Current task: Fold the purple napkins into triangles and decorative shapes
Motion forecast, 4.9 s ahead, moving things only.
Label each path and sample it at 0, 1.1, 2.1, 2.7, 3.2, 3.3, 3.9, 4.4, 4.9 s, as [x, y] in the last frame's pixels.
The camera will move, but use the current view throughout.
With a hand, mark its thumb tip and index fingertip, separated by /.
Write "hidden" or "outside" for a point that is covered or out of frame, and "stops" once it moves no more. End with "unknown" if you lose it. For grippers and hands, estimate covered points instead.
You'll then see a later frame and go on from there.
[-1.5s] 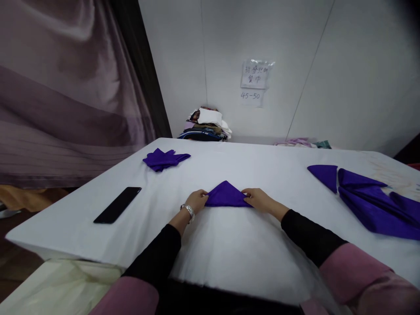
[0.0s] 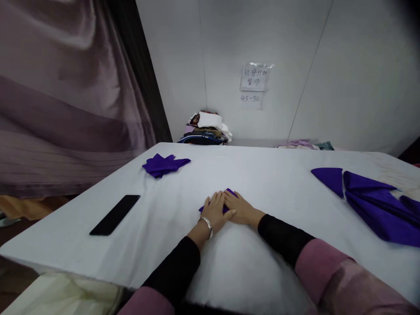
purple cloth napkin: [226, 201] [233, 202] [223, 204] [222, 204] [224, 203] [227, 201] [232, 204] [232, 206] [234, 208]
left hand: [233, 208]/[226, 193] [234, 211]/[224, 194] [196, 212]/[195, 204] [203, 213]/[207, 211] [211, 211]/[215, 199] [221, 209]/[222, 196] [226, 208]/[222, 199] [225, 192]/[225, 190] [227, 194]/[227, 194]
right hand: [221, 216]/[216, 195] [257, 216]/[250, 209] [229, 221]/[226, 202] [230, 220]/[226, 202] [229, 220]/[224, 207] [229, 220]/[224, 207] [236, 196]/[230, 189] [235, 194]/[228, 187] [235, 192]/[229, 188]

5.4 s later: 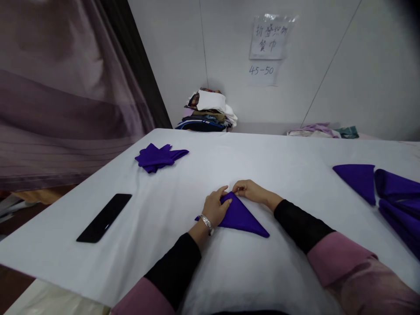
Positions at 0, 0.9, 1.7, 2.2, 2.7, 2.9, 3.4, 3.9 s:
purple cloth napkin: [237, 215] [237, 218] [231, 215] [225, 213] [228, 214] [231, 212] [235, 214] [238, 212]
left hand: [229, 200]/[229, 187] [231, 201]/[230, 185] [228, 201]/[229, 186] [213, 207]/[217, 194] [225, 212]/[224, 196] [235, 220]/[227, 200] stops
right hand: [237, 194]/[232, 195] [236, 191]/[230, 191] [230, 215]/[228, 196] [228, 222]/[228, 200] [229, 221]/[228, 200] [230, 221]/[228, 199] [256, 256]/[249, 225] [274, 262]/[267, 226]

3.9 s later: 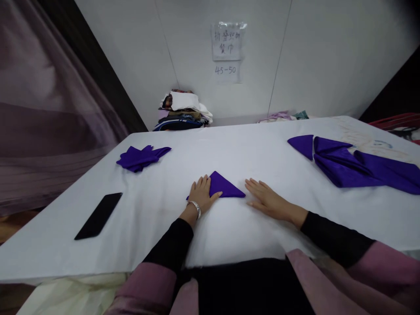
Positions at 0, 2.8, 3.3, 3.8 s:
purple cloth napkin: [220, 186] [211, 183] [213, 187] [214, 164]
right hand: [247, 205]/[241, 186] [207, 184]/[208, 172] [208, 186]/[209, 167] [216, 159]/[224, 140]

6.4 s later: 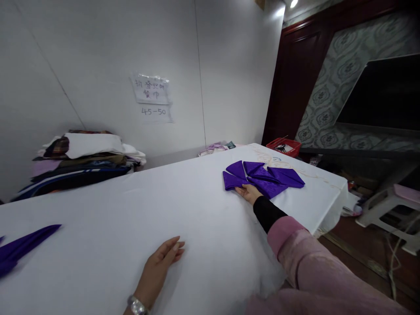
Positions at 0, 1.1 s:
right hand: [242, 178]/[239, 179] [232, 188]/[232, 181]

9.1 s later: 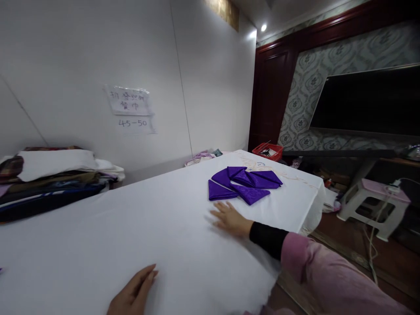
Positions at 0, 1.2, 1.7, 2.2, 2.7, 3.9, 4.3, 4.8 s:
purple cloth napkin: hidden outside outside outside [115, 282] [102, 292] [136, 276] [143, 283]
left hand: [153, 276]/[154, 269] outside outside outside [87, 276]/[103, 275] outside [41, 313]/[44, 307] [119, 312]/[118, 297]
right hand: [214, 225]/[210, 213] [158, 293]/[145, 281] [159, 295]/[145, 284] [156, 293]/[144, 282] [154, 258]/[152, 240] [165, 255]/[155, 246] [171, 232]/[169, 236] [162, 247]/[164, 248]

